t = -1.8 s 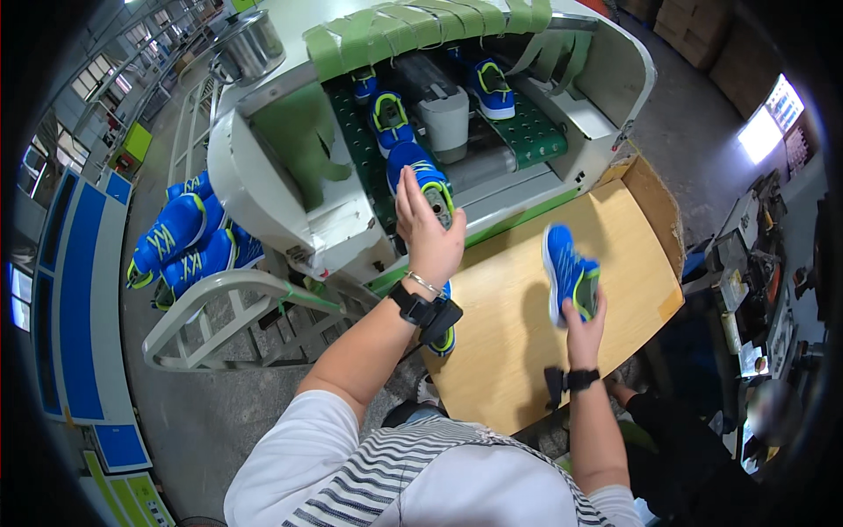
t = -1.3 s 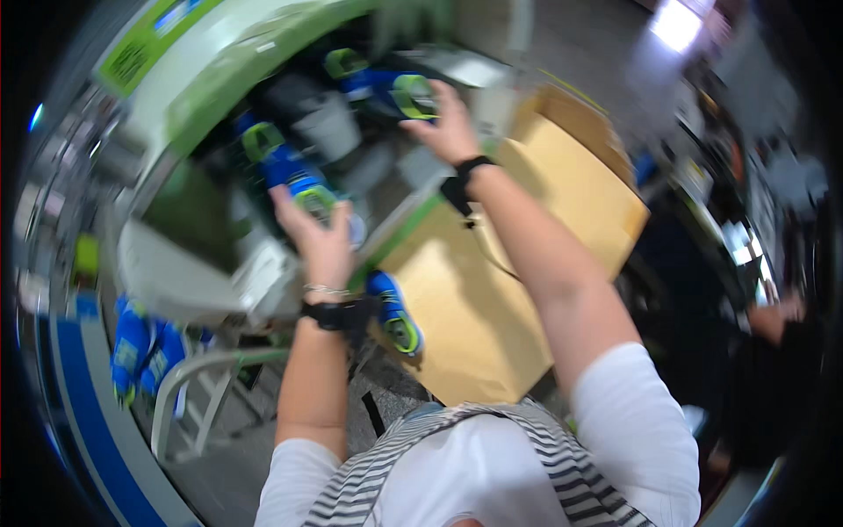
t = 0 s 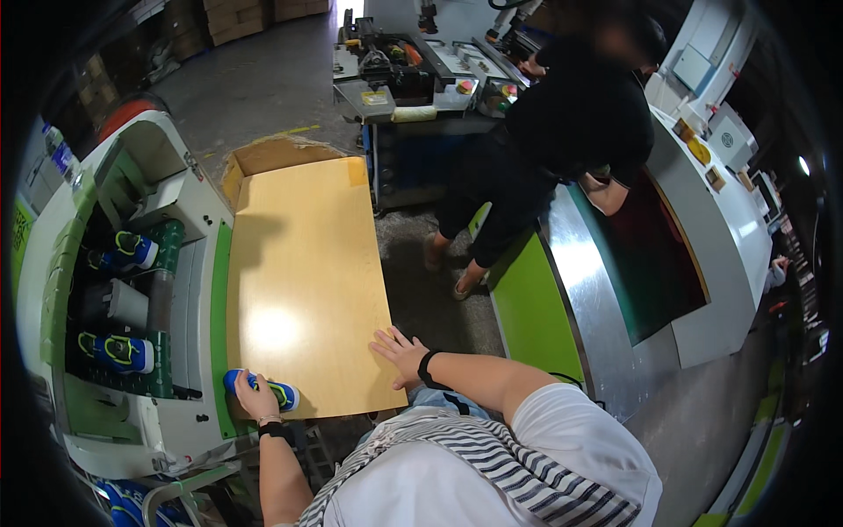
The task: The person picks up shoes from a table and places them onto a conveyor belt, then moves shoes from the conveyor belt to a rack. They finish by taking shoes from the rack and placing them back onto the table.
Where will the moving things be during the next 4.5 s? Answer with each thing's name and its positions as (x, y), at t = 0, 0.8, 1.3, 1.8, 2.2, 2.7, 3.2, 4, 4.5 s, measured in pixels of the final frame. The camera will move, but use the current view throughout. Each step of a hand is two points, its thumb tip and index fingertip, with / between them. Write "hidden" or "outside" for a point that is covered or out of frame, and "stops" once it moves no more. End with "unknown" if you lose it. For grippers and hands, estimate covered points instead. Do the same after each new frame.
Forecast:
blue sneaker with lime trim: (263, 390) (265, 389) (258, 402) (258, 420) (266, 383) (275, 379) (200, 343) (132, 366) hidden
blue sneaker with lime trim: hidden hidden hidden hidden hidden (305, 256) (301, 252) (124, 262) hidden
left hand: (256, 376)/(246, 373) (261, 378)/(253, 374) (256, 398)/(231, 409) (281, 408)/(254, 416) (295, 375)/(256, 404) (301, 374)/(258, 391) (197, 349)/(170, 357) (466, 490)/(459, 489) (421, 522)/(415, 522)
right hand: (399, 390)/(373, 344) (402, 387)/(376, 345) (391, 367)/(389, 360) (396, 371)/(392, 369) (397, 356)/(394, 343) (396, 374)/(394, 364) (314, 253)/(298, 227) (340, 372)/(311, 363) (361, 465)/(341, 465)

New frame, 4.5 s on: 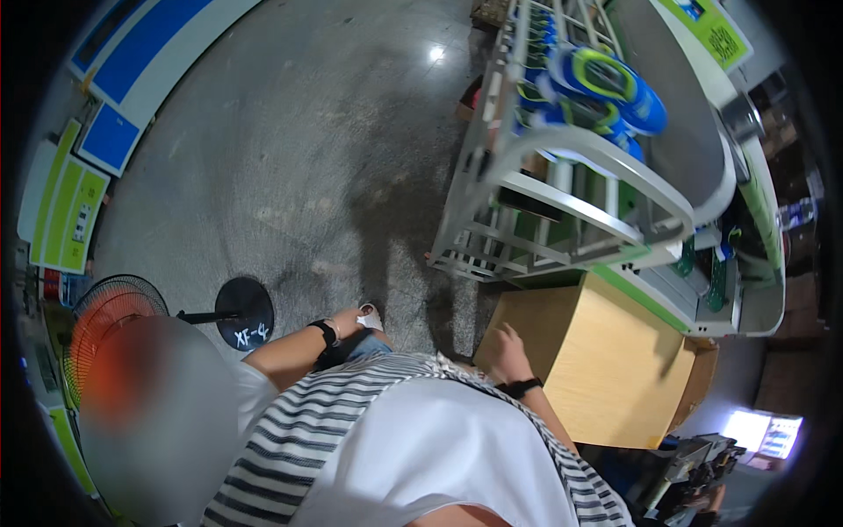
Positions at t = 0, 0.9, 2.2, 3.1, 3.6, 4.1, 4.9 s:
blue sneaker with lime trim: hidden (539, 59) (437, 60) (364, 263) (470, 332) (585, 326) (627, 343)
blue sneaker with lime trim: hidden (541, 78) (434, 94) (312, 308) (457, 401) (604, 378) (621, 369)
left hand: (363, 326)/(363, 316) (319, 165)/(320, 161) (426, 49)/(445, 64) (355, 260)/(387, 278) (455, 329)/(491, 323) (574, 339)/(584, 306) (630, 314)/(649, 302)
right hand: (485, 349)/(493, 329) (384, 111)/(403, 97) (416, 92)/(449, 116) (292, 307)/(314, 340) (443, 413)/(467, 422) (592, 386)/(613, 396) (606, 369)/(630, 380)

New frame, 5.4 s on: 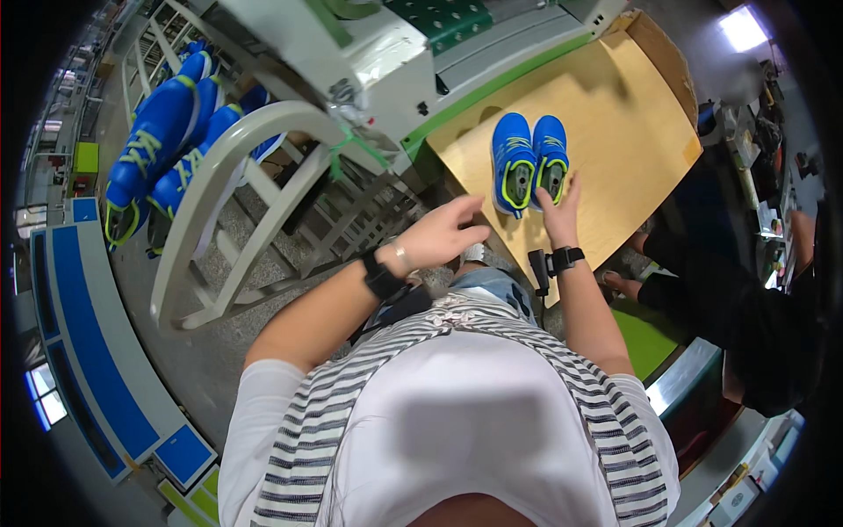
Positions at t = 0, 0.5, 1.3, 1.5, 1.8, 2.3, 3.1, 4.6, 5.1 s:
blue sneaker with lime trim: (512, 162) (526, 155) outside outside stops
blue sneaker with lime trim: (551, 159) (581, 144) outside outside stops
blue sneaker with lime trim: (186, 78) (186, 78) (186, 78) (186, 78) (186, 78) (186, 78) (186, 78) (538, 384) (527, 50)
blue sneaker with lime trim: (197, 87) (197, 87) (197, 87) (197, 87) (197, 87) (197, 87) (197, 87) (403, 445) (624, 205)
left hand: (486, 234)/(482, 197) (528, 173)/(501, 140) outside (518, 224)/(531, 187) (239, 432)/(235, 397) (177, 295)/(177, 281) (164, 130)/(170, 121) (520, 397)/(540, 348) (542, 60)/(496, 19)
right hand: (539, 190)/(576, 173) (571, 182)/(586, 165) outside (539, 64)/(533, 48) (413, 268)/(398, 257) (276, 305)/(276, 288) (188, 137)/(212, 109) (387, 464)/(419, 459) (635, 231)/(646, 203)

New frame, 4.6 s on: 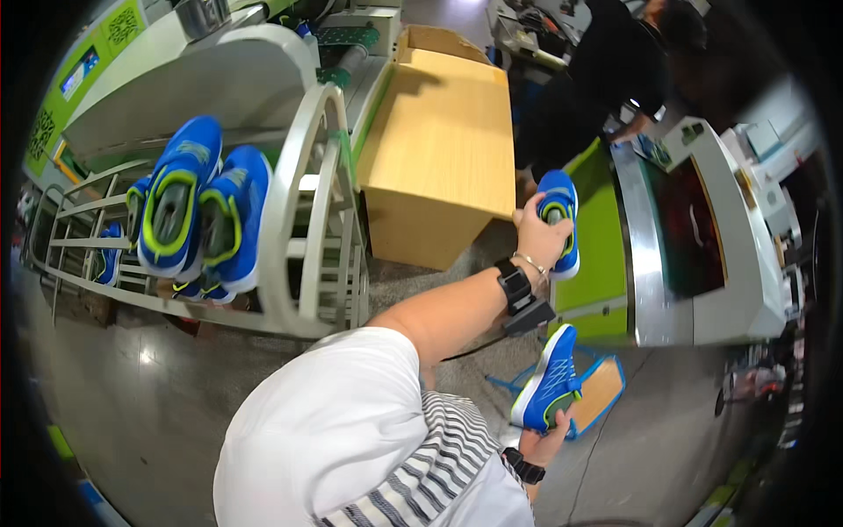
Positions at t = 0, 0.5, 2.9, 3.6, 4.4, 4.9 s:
blue sneaker with lime trim: (557, 221) (387, 78) hidden hidden hidden hidden
blue sneaker with lime trim: (549, 382) (490, 110) hidden hidden hidden hidden
blue sneaker with lime trim: hidden hidden (111, 273) (128, 325) (324, 454) (449, 358)
blue sneaker with lime trim: (109, 254) hidden (120, 258) (205, 472) outside (528, 428)
left hand: (558, 230)/(534, 205) (398, 77)/(361, 73) (122, 298)/(112, 281) (129, 336)/(129, 304) (326, 452)/(355, 420) (451, 361)/(447, 323)
right hand: (558, 415)/(571, 392) (508, 123)/(500, 111) (131, 262)/(149, 242) (226, 486)/(250, 478) outside (528, 439)/(541, 423)

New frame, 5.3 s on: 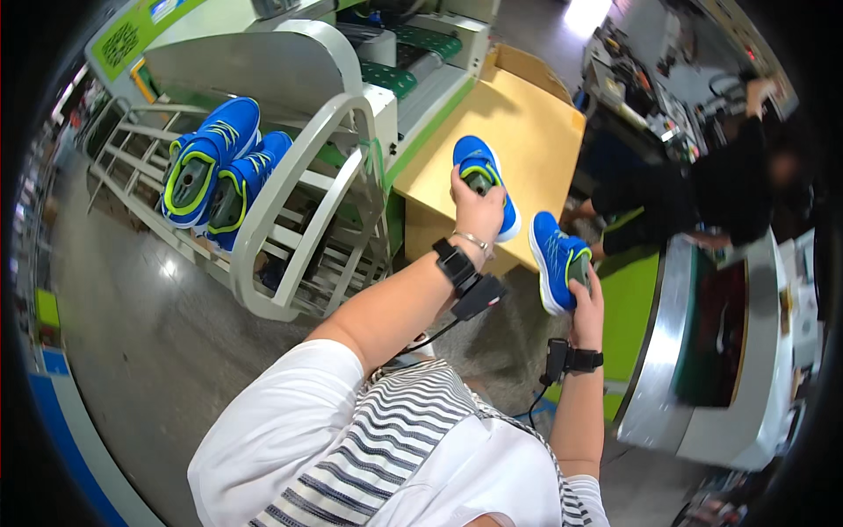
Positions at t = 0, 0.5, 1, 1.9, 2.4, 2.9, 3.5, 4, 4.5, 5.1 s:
blue sneaker with lime trim: (483, 184) (409, 72) (333, 43) stops
blue sneaker with lime trim: (560, 261) (487, 16) outside outside outside outside outside outside outside hidden
blue sneaker with lime trim: (211, 158) (211, 158) (211, 158) (211, 158) (211, 158) (124, 159) (162, 307) (554, 215) (476, 101) (391, 41)
blue sneaker with lime trim: (246, 188) (246, 188) (246, 188) (246, 188) (246, 188) (230, 186) (323, 423) (608, 292) (556, 154) (429, 24)
left hand: (499, 190)/(462, 171) (429, 72)/(384, 72) (487, 84)/(480, 64) outside (204, 196)/(170, 146) (107, 168)/(119, 150) (201, 313)/(226, 191) (555, 216)/(529, 166) (478, 110)/(446, 95) (416, 67)/(376, 64)
right hand: (574, 285)/(585, 266) (498, 56)/(498, 47) (453, 81)/(456, 66) (329, 401)/(317, 403) (259, 357)/(250, 349) (252, 224)/(286, 177) (415, 427)/(578, 427) (597, 310)/(639, 293) (561, 183)/(577, 166) (434, 45)/(443, 29)

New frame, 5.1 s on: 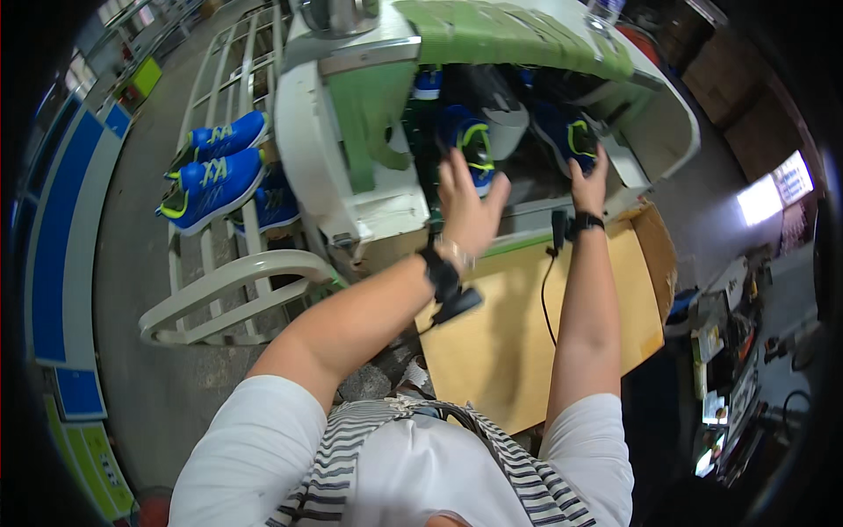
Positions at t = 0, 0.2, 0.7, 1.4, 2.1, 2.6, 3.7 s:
blue sneaker with lime trim: (466, 148) (424, 122) (424, 122) (424, 122) (424, 122) (424, 122) hidden
blue sneaker with lime trim: (568, 137) (530, 94) (530, 94) (530, 94) (530, 94) (530, 94) hidden
blue sneaker with lime trim: (221, 140) (221, 140) (221, 140) (243, 169) (243, 47) (481, 190) (225, 262)
blue sneaker with lime trim: (213, 188) (213, 188) (213, 188) (161, 217) hidden (616, 268) (256, 270)
left hand: (499, 188)/(457, 150) (420, 361)/(429, 338) (147, 241)/(146, 226) (225, 189)/(229, 133) (126, 149)/(91, 94) (501, 202)/(455, 164) outside
right hand: (565, 160)/(591, 145) (483, 272)/(487, 266) (314, 391)/(314, 379) (196, 205)/(256, 170) (477, 149)/outside (609, 222)/(624, 206) (409, 379)/(408, 352)

